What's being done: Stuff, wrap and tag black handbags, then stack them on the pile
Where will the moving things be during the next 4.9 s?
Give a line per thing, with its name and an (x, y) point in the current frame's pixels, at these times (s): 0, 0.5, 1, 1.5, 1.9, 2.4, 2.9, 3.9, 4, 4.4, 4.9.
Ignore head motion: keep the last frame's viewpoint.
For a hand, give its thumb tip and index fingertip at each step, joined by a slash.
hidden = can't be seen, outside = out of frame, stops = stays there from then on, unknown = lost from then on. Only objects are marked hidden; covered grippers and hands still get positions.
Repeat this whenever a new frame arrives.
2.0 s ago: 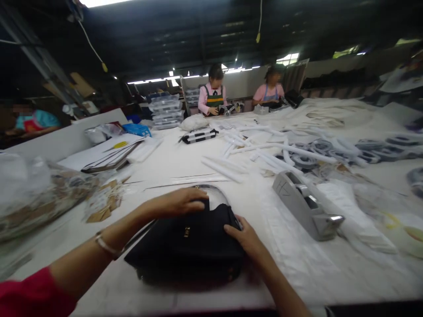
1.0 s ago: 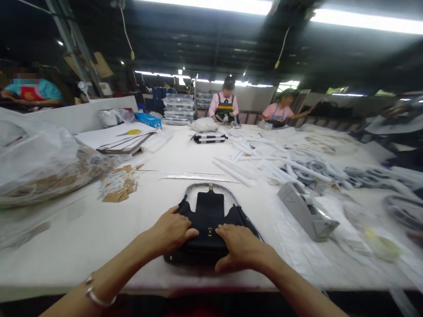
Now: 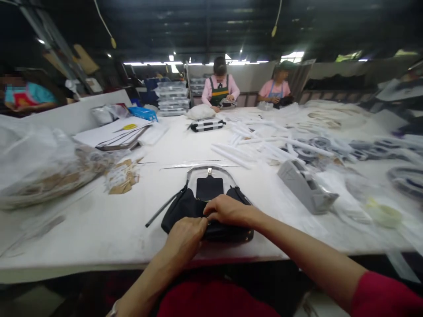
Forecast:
black handbag with gold clasp: (208, 216) (211, 219) (213, 220) (215, 222) (214, 220) (215, 213) (213, 221) (216, 222) stops
left hand: (200, 239)/(206, 229) (201, 239)/(207, 227) (202, 231)/(208, 227) (208, 231)/(210, 230) (206, 227)/(210, 227) (198, 213)/(204, 207) (198, 199)/(202, 208) (198, 203)/(198, 213) (198, 206)/(199, 216) (194, 207)/(194, 215) (189, 203)/(189, 213)
right hand: (211, 218)/(203, 218) (213, 217)/(205, 221) (212, 214)/(206, 220) (211, 214)/(205, 219) (206, 208)/(203, 208) (205, 176)/(208, 174) (206, 201)/(199, 199) (202, 213)/(196, 203) (203, 214)/(198, 205) (205, 216)/(198, 205) (201, 213)/(197, 200)

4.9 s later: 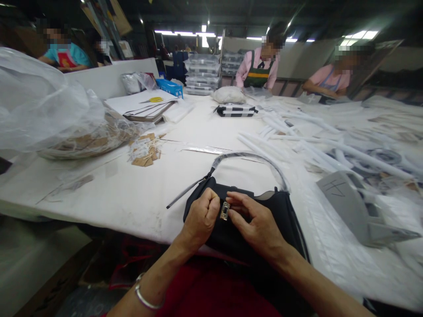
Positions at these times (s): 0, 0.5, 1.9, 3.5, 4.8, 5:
black handbag with gold clasp: (241, 225) (241, 226) (243, 224) (235, 210) (236, 221) (236, 218)
left hand: (217, 196)/(216, 208) (222, 203)/(229, 200) (229, 211)/(225, 213) (203, 166)/(206, 165) (197, 170)/(197, 174) (209, 175)/(209, 170)
right hand: (230, 212)/(226, 195) (238, 204)/(235, 195) (228, 208)/(225, 202) (284, 214)/(279, 204) (254, 168)/(254, 167) (254, 167)/(255, 170)

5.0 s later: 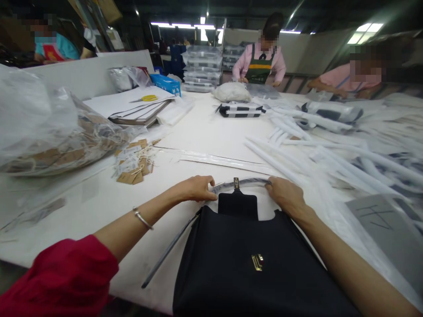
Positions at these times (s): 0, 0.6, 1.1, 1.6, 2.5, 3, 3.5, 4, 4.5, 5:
black handbag with gold clasp: (251, 260) (260, 256) stops
white tissue paper sheet: hidden hidden outside outside hidden hidden (251, 233) stops
left hand: (214, 199)/(214, 189) (243, 227)/(245, 196) (251, 276)/(258, 236) (249, 272)/(253, 238) (256, 286)/(277, 265) (266, 313)/(268, 274) (212, 232)/(213, 192) (247, 276)/(252, 248) (251, 278)/(262, 267) (248, 304)/(256, 271)
right hand: (268, 184)/(269, 186) (318, 196)/(314, 196) unknown

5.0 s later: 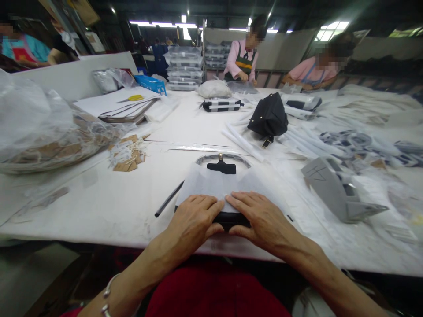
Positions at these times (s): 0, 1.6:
left hand: (218, 228)/(223, 208) (220, 228)/(225, 224)
right hand: (233, 229)/(226, 198) (230, 236)/(227, 215)

